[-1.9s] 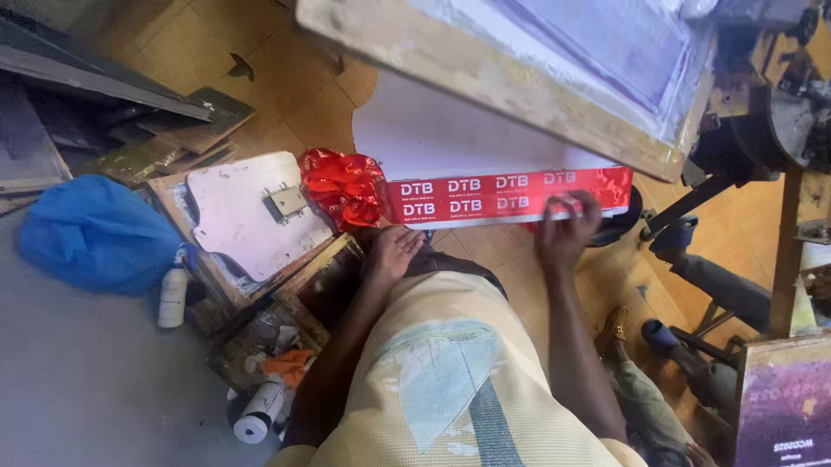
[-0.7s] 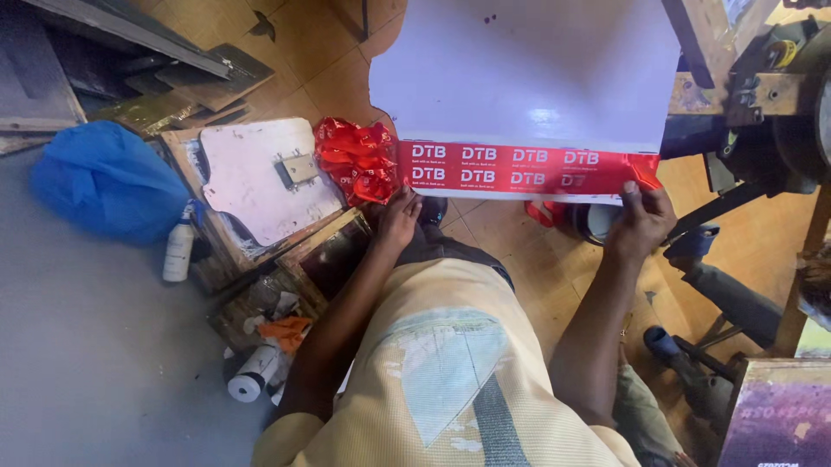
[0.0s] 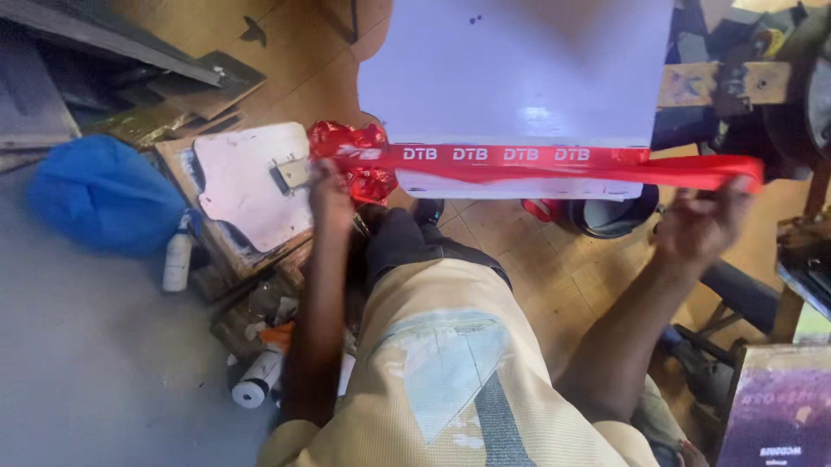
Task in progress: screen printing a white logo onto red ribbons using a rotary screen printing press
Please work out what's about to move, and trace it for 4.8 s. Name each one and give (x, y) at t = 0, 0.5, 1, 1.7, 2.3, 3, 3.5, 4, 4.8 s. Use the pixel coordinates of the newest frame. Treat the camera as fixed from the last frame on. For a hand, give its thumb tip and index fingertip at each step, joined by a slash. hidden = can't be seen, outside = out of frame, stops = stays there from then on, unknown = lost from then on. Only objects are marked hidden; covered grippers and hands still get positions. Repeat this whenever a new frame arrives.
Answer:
red satin ribbon with white DTB logos: (532, 171) (459, 184) (445, 182) (442, 179) (445, 180) (463, 180) (501, 184) (515, 190) (509, 187)
left hand: (333, 163)/(326, 162) (249, 189)/(251, 186) (232, 188)/(236, 187) (217, 183)/(221, 181) (227, 187)/(226, 185) (251, 176)/(242, 192) (451, 220)/(458, 193) (414, 182)/(408, 187) (399, 170)/(402, 165)
right hand: (731, 181)/(737, 177) (638, 185)/(642, 194) (640, 184)/(644, 193) (641, 179)/(646, 193) (642, 181)/(645, 194) (644, 181)/(667, 203) (466, 217)/(469, 200) (646, 182)/(653, 182) (666, 160)/(653, 160)

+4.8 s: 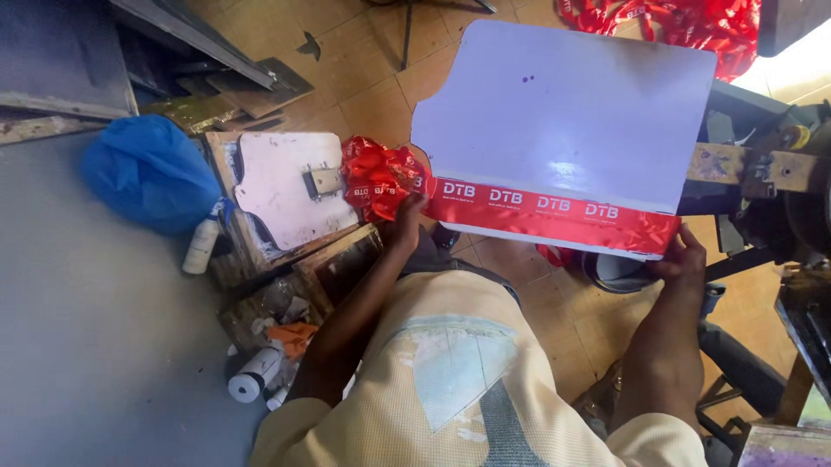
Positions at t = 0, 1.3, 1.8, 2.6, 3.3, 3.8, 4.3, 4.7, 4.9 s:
red satin ribbon with white DTB logos: (532, 202) (577, 205) (517, 198) (471, 197) (463, 196) (465, 200) (472, 202) (548, 210) (536, 208)
left hand: (426, 194)/(429, 190) (430, 179)/(434, 182) (320, 183)/(319, 181) (260, 172)/(263, 171) (261, 176)/(257, 175) (263, 179)/(251, 179) (280, 183)/(267, 183) (466, 213)/(460, 188) (472, 226)/(472, 198)
right hand: (680, 220)/(667, 218) (763, 258)/(756, 245) (705, 227)/(718, 227) (670, 228)/(681, 243) (668, 228)/(679, 245) (668, 229)/(678, 242) (661, 229)/(685, 248) (465, 242)/(480, 210) (554, 222)/(564, 226)

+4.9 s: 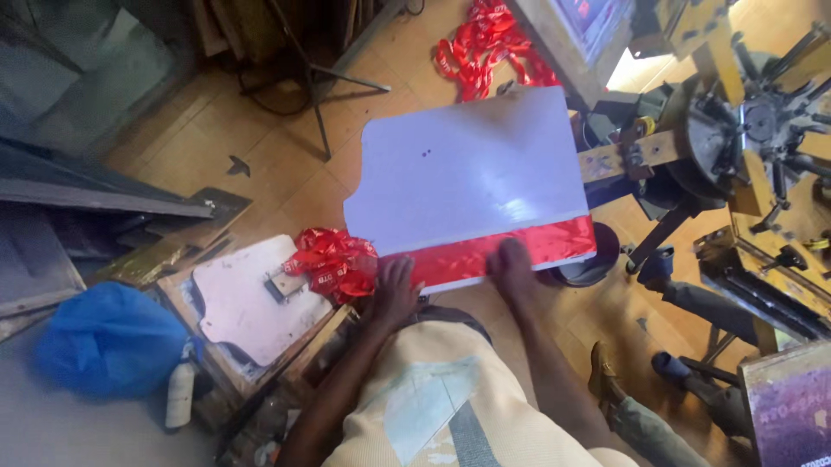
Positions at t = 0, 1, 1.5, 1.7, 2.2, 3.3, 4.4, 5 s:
wooden-framed printing screen: (578, 32) outside (484, 41) (479, 75) (453, 192) (442, 209) (427, 207) (420, 221)
small dark squeegee: hidden (656, 62) (656, 62) (656, 62) (656, 62) (536, 221) (379, 259) (536, 243)
left hand: (423, 283)/(413, 259) (383, 268)/(377, 265) (403, 251)/(401, 251) (411, 256)/(415, 258) (350, 333)/(362, 317) (350, 295)/(358, 302) stops
right hand: (490, 255)/(500, 255) (583, 113)/(576, 125) (532, 205)/(541, 202) (506, 233)/(518, 224) (514, 284)/(516, 294) (542, 231)/(549, 215) (426, 262)/(429, 255) (555, 244)/(565, 245)

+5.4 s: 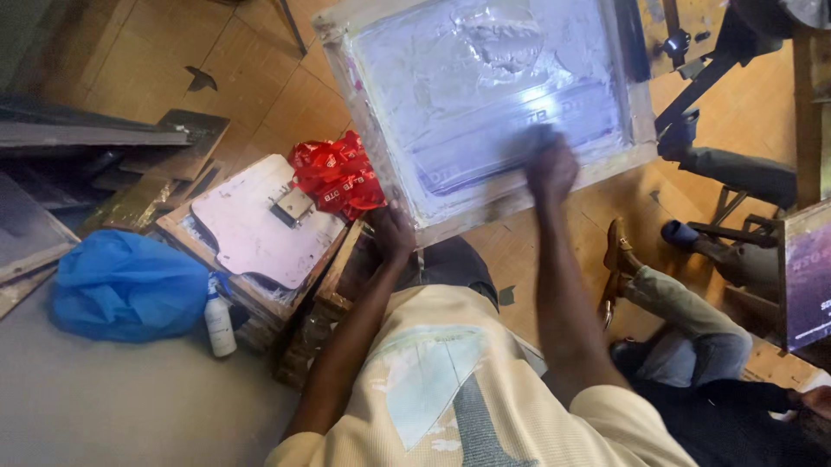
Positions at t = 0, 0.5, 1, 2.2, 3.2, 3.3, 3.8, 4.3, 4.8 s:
wooden-framed printing screen: (491, 93) (491, 94) (482, 94) (481, 92) (509, 82) (534, 79) (609, 139) (575, 128) outside
small dark squeegee: (532, 147) (435, 177) (624, 94) (576, 91) (688, 17) (688, 17) hidden hidden hidden
left hand: (393, 204)/(402, 215) (395, 201)/(395, 208) (392, 203)/(402, 209) (394, 200)/(400, 213) (405, 234)/(404, 246) (412, 237)/(413, 246) (420, 216)/(429, 226) (424, 205)/(427, 200) (439, 205)/(435, 201)
right hand: (536, 152)/(547, 147) (454, 178)/(457, 172) (614, 91)/(634, 99) (569, 86)/(587, 72) (498, 176)/(497, 178) (472, 235)/(469, 241) (511, 316)/(506, 318) (531, 286)/(518, 311) (539, 184)/(539, 182)

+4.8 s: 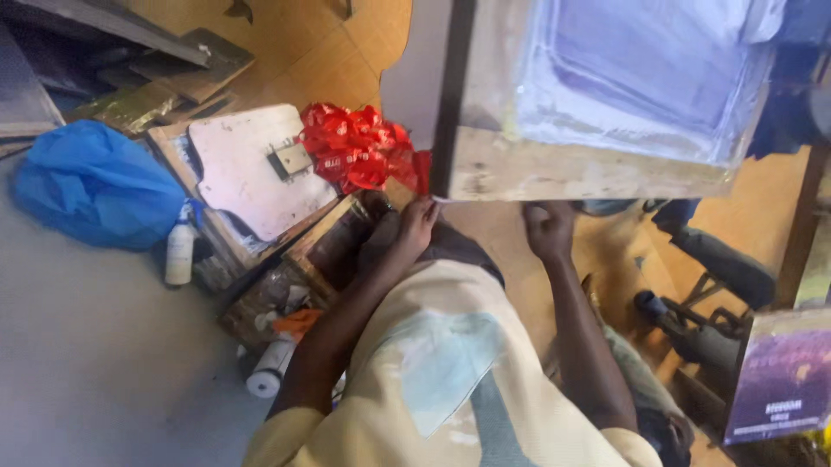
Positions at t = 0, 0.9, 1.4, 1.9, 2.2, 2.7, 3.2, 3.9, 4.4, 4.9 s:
red satin ribbon with white DTB logos: (421, 182) (550, 158) (628, 142) (530, 161) (487, 160) (476, 159) (468, 160) stops
left hand: (432, 201)/(430, 196) (422, 184)/(426, 182) (429, 172)/(427, 170) (290, 173)/(295, 169) (247, 171)/(247, 168) (237, 174)/(239, 172) (228, 180)/(228, 175) (230, 174)/(227, 176) (256, 183)/(244, 167) (257, 176)/(266, 190)
right hand: (531, 205)/(532, 203) (657, 165)/(658, 183) (730, 224)/(740, 204) (664, 181)/(668, 185) (643, 159)/(650, 164) (642, 159)/(649, 176) (642, 161)/(652, 176) (640, 161)/(646, 174) (639, 156)/(650, 170) (648, 160)/(655, 177)

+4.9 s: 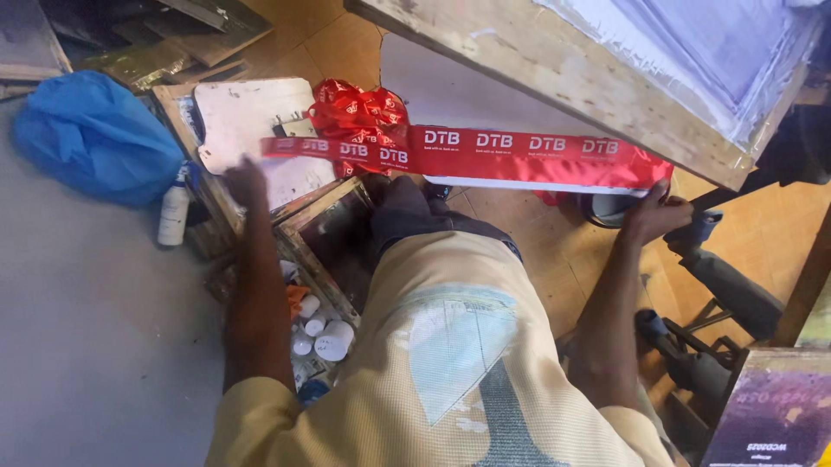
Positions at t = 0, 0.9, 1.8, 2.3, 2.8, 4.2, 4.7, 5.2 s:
red satin ribbon with white DTB logos: (461, 165) (517, 174) stops
red satin ribbon with white DTB logos: (519, 144) (519, 144) (516, 147) (515, 148) (517, 150) (458, 163) (438, 152) (435, 150)
left hand: (248, 153)/(257, 168) (381, 140)/(390, 150) (411, 151)/(408, 152) (410, 154)/(406, 162) (425, 159)/(423, 166) (247, 159)/(250, 157) (213, 143)/(216, 146) (211, 141)/(209, 142)
right hand: (660, 181)/(665, 199) (670, 174)/(671, 179) (700, 155)/(689, 158) (695, 171)/(694, 164) (587, 181)/(576, 191) (705, 178)/(710, 165) (652, 170)/(659, 175) (651, 174)/(667, 164)

